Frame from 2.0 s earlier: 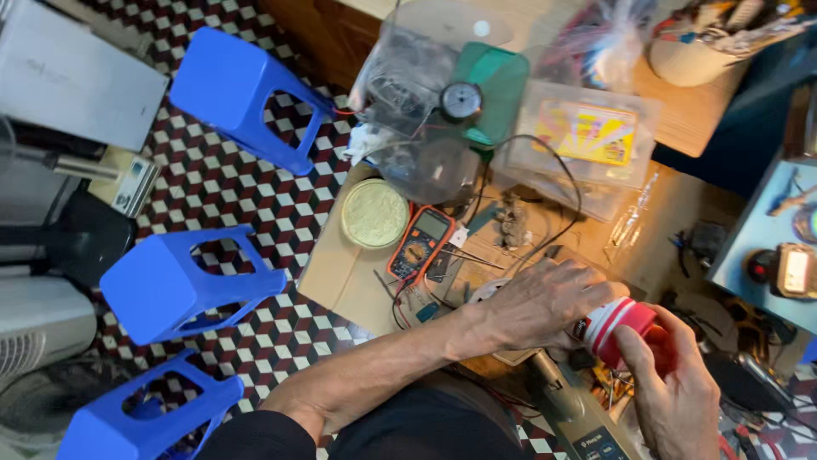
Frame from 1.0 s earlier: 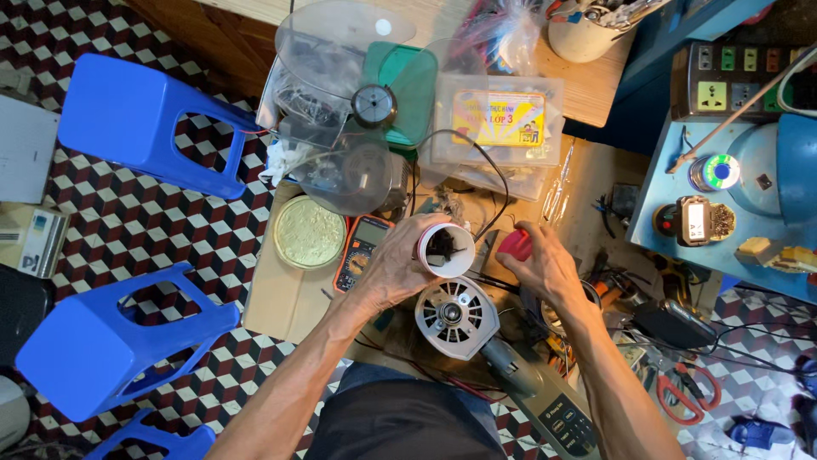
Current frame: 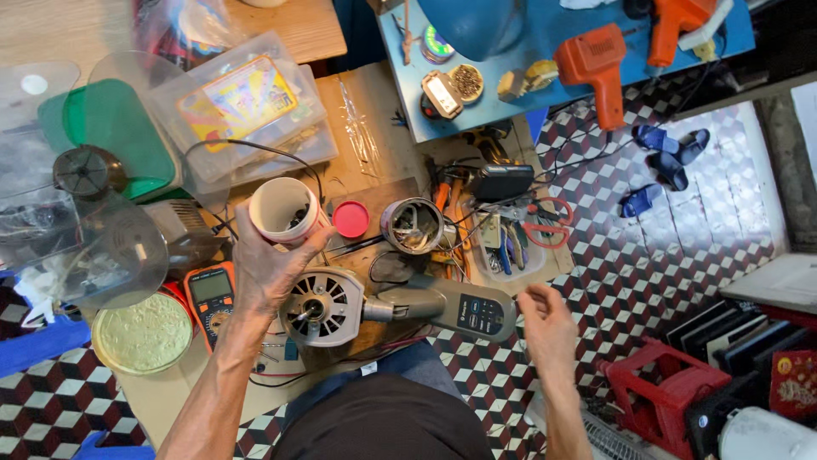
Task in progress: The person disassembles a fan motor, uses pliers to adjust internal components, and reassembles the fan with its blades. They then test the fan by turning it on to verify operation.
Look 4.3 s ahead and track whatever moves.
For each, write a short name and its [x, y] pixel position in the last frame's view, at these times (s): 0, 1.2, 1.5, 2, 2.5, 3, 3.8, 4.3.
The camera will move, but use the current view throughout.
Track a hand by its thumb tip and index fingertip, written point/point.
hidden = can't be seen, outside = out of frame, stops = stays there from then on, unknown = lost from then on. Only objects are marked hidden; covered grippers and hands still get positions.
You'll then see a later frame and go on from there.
white plastic jar with red label: [286, 212] [406, 213] [448, 203] [427, 134] [396, 114] [383, 128] [387, 138] [390, 138]
metal tweezers: hidden hidden hidden [521, 220] [485, 102] [436, 108] [415, 118] [418, 125]
left hand: [332, 233]/[273, 197] [437, 237]/[394, 185] [473, 228]/[438, 175] [442, 152]/[416, 103] [411, 131]/[381, 84] [401, 145]/[367, 101] [404, 154]/[373, 108] [407, 155]/[375, 110]
right hand: [522, 292]/[530, 284] [442, 253]/[443, 252] [456, 260]/[461, 263] [531, 234]/[522, 227] [497, 97]/[483, 95] [428, 111]/[423, 101] [405, 119]/[404, 105] [408, 125]/[407, 111]

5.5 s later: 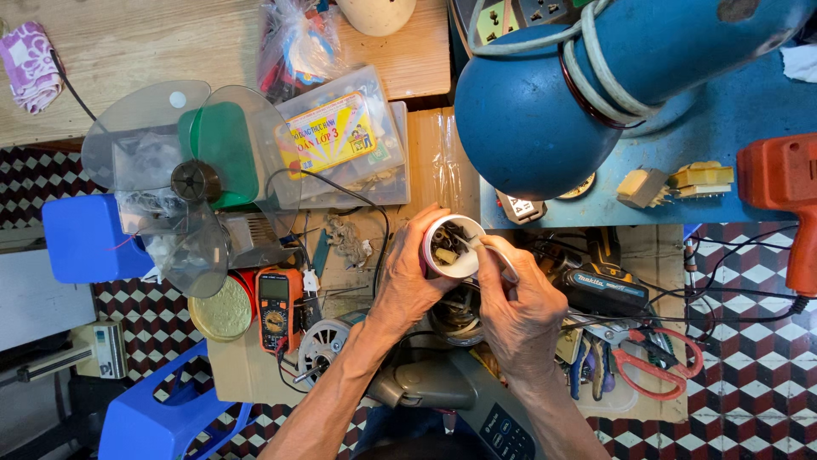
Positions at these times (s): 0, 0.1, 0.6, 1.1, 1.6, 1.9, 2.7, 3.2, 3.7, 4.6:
white plastic jar with red label: [453, 247] [454, 247] [456, 247] [455, 248] [453, 248] [455, 248] [459, 238] [466, 243] [488, 226] [482, 215]
metal tweezers: [493, 254] [496, 256] [498, 255] [494, 253] [489, 256] [489, 258] [508, 285] [535, 296] [566, 267] [582, 245]
left hand: [467, 270]/[441, 211] [468, 272]/[440, 211] [469, 273]/[444, 212] [467, 275]/[442, 213] [464, 275]/[438, 214] [466, 277]/[438, 213] [481, 277]/[444, 211] [487, 284]/[443, 210] [503, 269]/[467, 187] [499, 260]/[462, 178]
right hand: [481, 255]/[485, 237] [484, 257]/[488, 240] [488, 253]/[494, 235] [482, 255]/[488, 237] [476, 255]/[480, 238] [476, 259]/[481, 242] [489, 282]/[495, 263] [516, 291]/[523, 271] [556, 267]/[562, 247] [592, 256]/[595, 234]

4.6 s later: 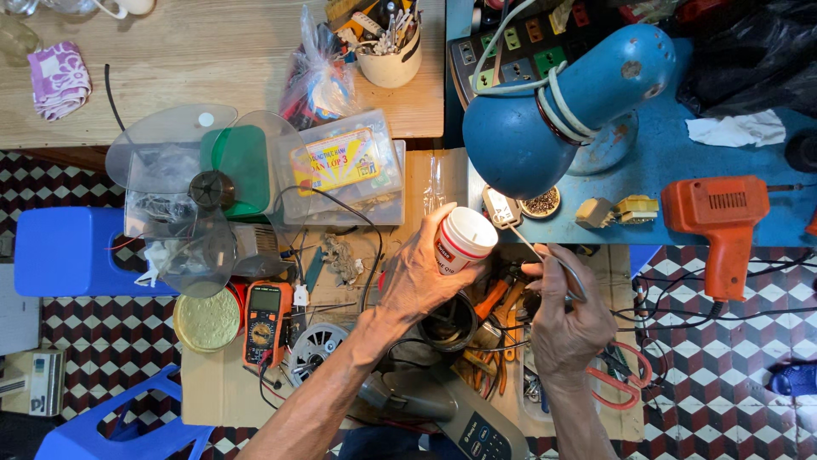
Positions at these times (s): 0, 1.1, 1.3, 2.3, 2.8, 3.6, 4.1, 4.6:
white plastic jar with red label: [463, 240] [447, 218] [444, 224] [439, 225] stops
metal tweezers: [543, 258] [514, 272] [508, 272] [578, 414] [553, 395] hidden hidden hidden
blue-handled pliers: [554, 387] [554, 387] [554, 387] [554, 387] [554, 387] [565, 396] outside [306, 446]
small metal pin: hidden hidden hidden hidden [398, 363] [340, 355] [291, 373] [249, 430]
left hand: [477, 273]/[450, 204] [452, 238]/[435, 193] [456, 231]/[440, 190] [487, 245]/[501, 233] [381, 360]/[388, 355] [318, 361]/[334, 355] [267, 375]/[288, 365] [230, 438]/[251, 420]
right hand: [550, 266]/[552, 249] [536, 274]/[522, 267] [542, 280]/[526, 270] [628, 424]/[603, 417] [574, 413]/[581, 403] [581, 415]/[601, 439] outside outside

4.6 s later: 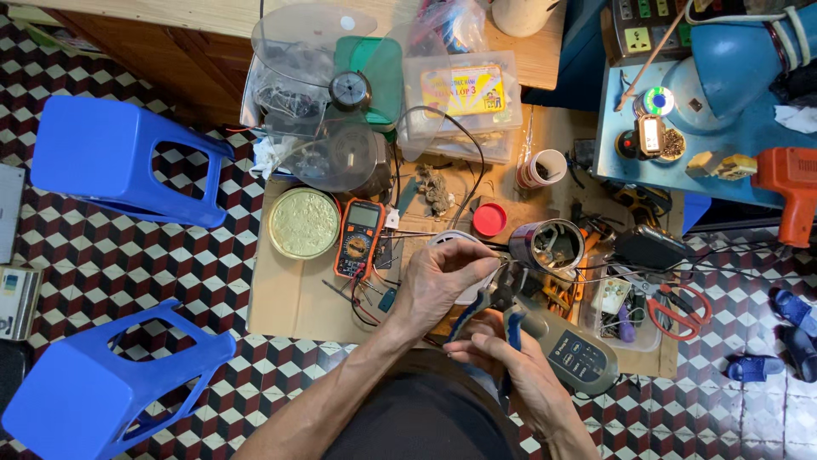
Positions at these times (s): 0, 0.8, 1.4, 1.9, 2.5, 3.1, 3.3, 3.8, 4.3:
blue-handled pliers: [499, 302] [486, 310] [478, 320] [473, 322] [470, 328] [465, 333] [465, 333] [467, 328] [514, 328]
small metal pin: [502, 261] [490, 267] [488, 279] [486, 280] [484, 287] [479, 294] [479, 295] [479, 286] [447, 262]
left hand: [491, 263]/[494, 258] [480, 271]/[484, 262] [478, 282]/[482, 270] [478, 285]/[483, 272] [475, 291]/[478, 279] [471, 299]/[474, 288] [470, 296]/[473, 287] [470, 288]/[472, 278] [441, 262]/[441, 260]
right hand: [480, 330]/[469, 322] [480, 336]/[472, 321] [466, 351]/[455, 326] [460, 346]/[448, 324] [458, 351]/[440, 334] [455, 359]/[435, 344] [456, 359]/[435, 341] [454, 365]/[443, 335] [503, 358]/[486, 336]

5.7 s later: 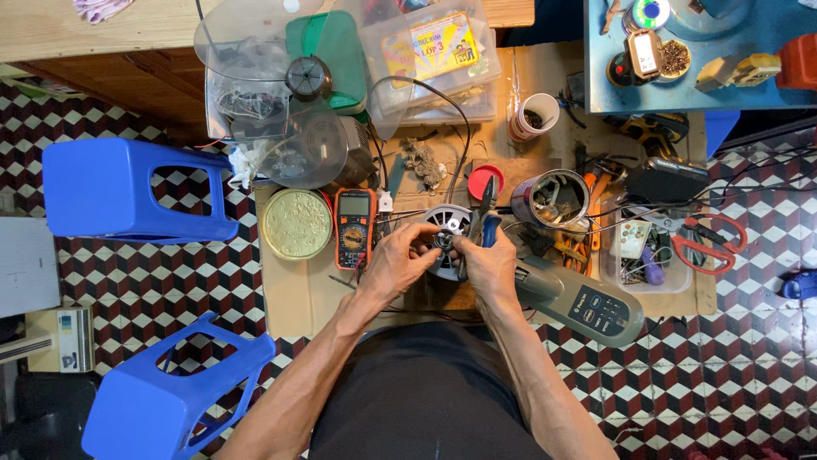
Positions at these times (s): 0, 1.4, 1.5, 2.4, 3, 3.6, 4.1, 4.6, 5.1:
blue-handled pliers: [485, 220] [479, 209] [477, 209] [483, 293] [475, 280] [463, 261] [459, 254] [460, 256] [462, 262]
left hand: [439, 254]/[438, 231] [441, 246]/[443, 229] [442, 246]/[444, 229] [450, 241]/[447, 227] [454, 242]/[449, 224] [456, 245]/[448, 218] [453, 249]/[448, 218] stops
right hand: [456, 238]/[463, 232] [459, 233]/[463, 229] [456, 231]/[460, 227] [473, 291]/[465, 313] [477, 290]/[463, 294] [474, 276]/[452, 281] [473, 264]/[445, 261] [467, 259]/[440, 262] [472, 275]/[441, 277]

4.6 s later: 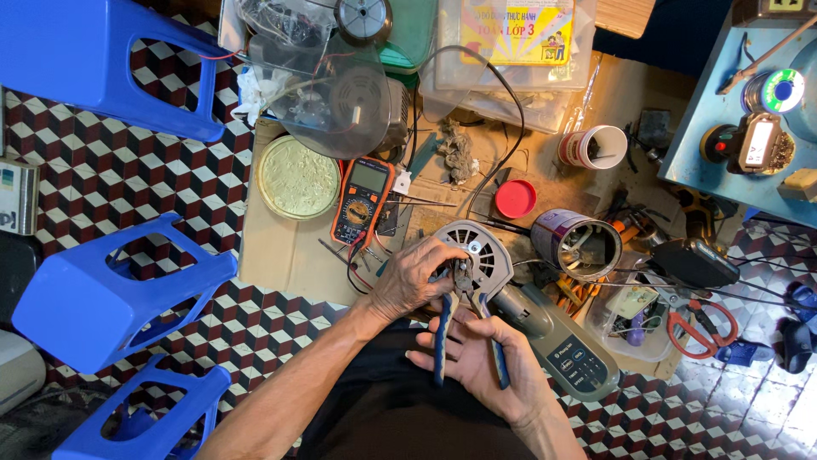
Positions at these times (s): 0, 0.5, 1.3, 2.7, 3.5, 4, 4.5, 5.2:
blue-handled pliers: [465, 309] [463, 310] [466, 305] [468, 306] [472, 305] [466, 327] [521, 352] [497, 322]
left hand: [454, 281]/[460, 254] [454, 285]/[461, 257] [454, 284]/[458, 257] [459, 283]/[461, 255] [464, 283]/[463, 257] [462, 276]/[460, 254] [463, 282]/[461, 265] [467, 267]/[469, 251]
right hand: [472, 317]/[440, 304] [470, 331]/[436, 314] [485, 311]/[444, 314] [486, 304]/[445, 310] [490, 303]/[446, 313] [477, 336]/[430, 330] [508, 371]/[508, 380] [498, 337]/[483, 340]

